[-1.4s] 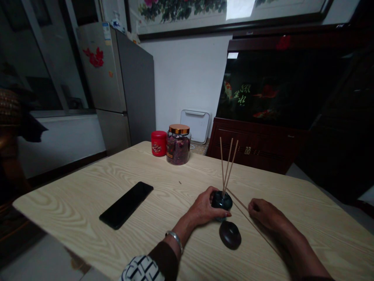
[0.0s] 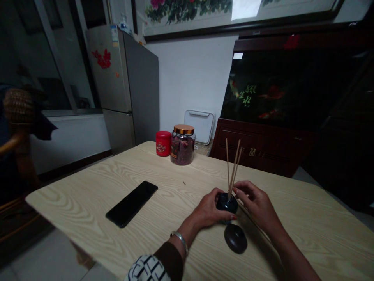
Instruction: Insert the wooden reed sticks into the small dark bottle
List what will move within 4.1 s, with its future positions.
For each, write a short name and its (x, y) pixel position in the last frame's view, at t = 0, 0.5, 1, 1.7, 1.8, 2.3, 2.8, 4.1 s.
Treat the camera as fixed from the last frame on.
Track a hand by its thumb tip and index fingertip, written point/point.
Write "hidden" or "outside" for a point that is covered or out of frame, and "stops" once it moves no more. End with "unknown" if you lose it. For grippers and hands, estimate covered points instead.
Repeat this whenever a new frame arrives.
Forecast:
wooden reed stick: hidden (259, 220) (260, 204) (280, 169) (273, 168) (244, 169) stops
wooden reed stick: hidden hidden (266, 237) (266, 237) (266, 237) (266, 237) (254, 220) (268, 171)
right hand: (237, 187)/(235, 187) (260, 217)/(259, 220) (260, 203)/(259, 206) (266, 177)/(267, 175) (259, 177)/(261, 175) (236, 187)/(235, 187) (259, 222)/(258, 224) (254, 181)/(255, 178)

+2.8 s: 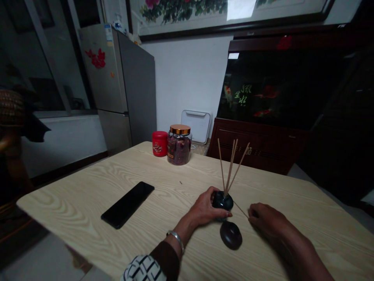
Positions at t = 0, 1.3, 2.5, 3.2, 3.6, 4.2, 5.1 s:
small dark glass bottle: (222, 204) (223, 204) (227, 194) (231, 185) (231, 185) (231, 185) (225, 192)
wooden reed stick: (250, 218) (260, 169) hidden hidden hidden hidden hidden
left hand: (233, 219)/(224, 196) (234, 219)/(224, 196) (227, 214)/(218, 186) (221, 203)/(220, 192) (246, 160)/(234, 110) (252, 215)/(237, 144) (222, 201)/(220, 185)
right hand: (254, 220)/(253, 221) (248, 179)/(249, 176) (227, 192)/(231, 181) (243, 192)/(243, 186) outside/(354, 98) outside/(340, 149) unknown

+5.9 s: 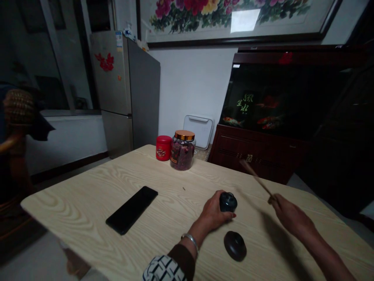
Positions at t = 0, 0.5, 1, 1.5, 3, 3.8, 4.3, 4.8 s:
small dark glass bottle: (228, 203) (229, 203) (227, 202) (226, 203) (227, 203) (231, 212) (235, 235) (242, 240)
round black lid: (235, 246) (235, 246) (245, 184) (231, 191) (231, 192) (237, 197) (241, 216) (246, 219)
bunch of wooden reed sticks: (266, 189) (283, 241) stops
left hand: (236, 218)/(227, 194) (236, 218)/(227, 194) (236, 218)/(227, 194) (236, 218)/(227, 193) (237, 217)/(227, 193) (228, 215)/(227, 192) (220, 199)/(218, 195) (230, 182)/(217, 196)
right hand: (270, 198)/(270, 202) (249, 239)/(243, 224) (247, 188)/(248, 177) (233, 194)/(238, 187) (231, 197)/(231, 182) (235, 201)/(236, 189) (241, 224)/(241, 202) (298, 196)/(293, 220)

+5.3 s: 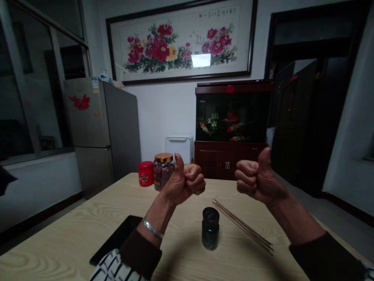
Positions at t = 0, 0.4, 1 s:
left hand: (177, 154)/(186, 180) (184, 184)/(190, 208) (184, 195)/(191, 202)
right hand: (263, 148)/(255, 175) (250, 183)/(248, 208) (215, 201)/(221, 208)

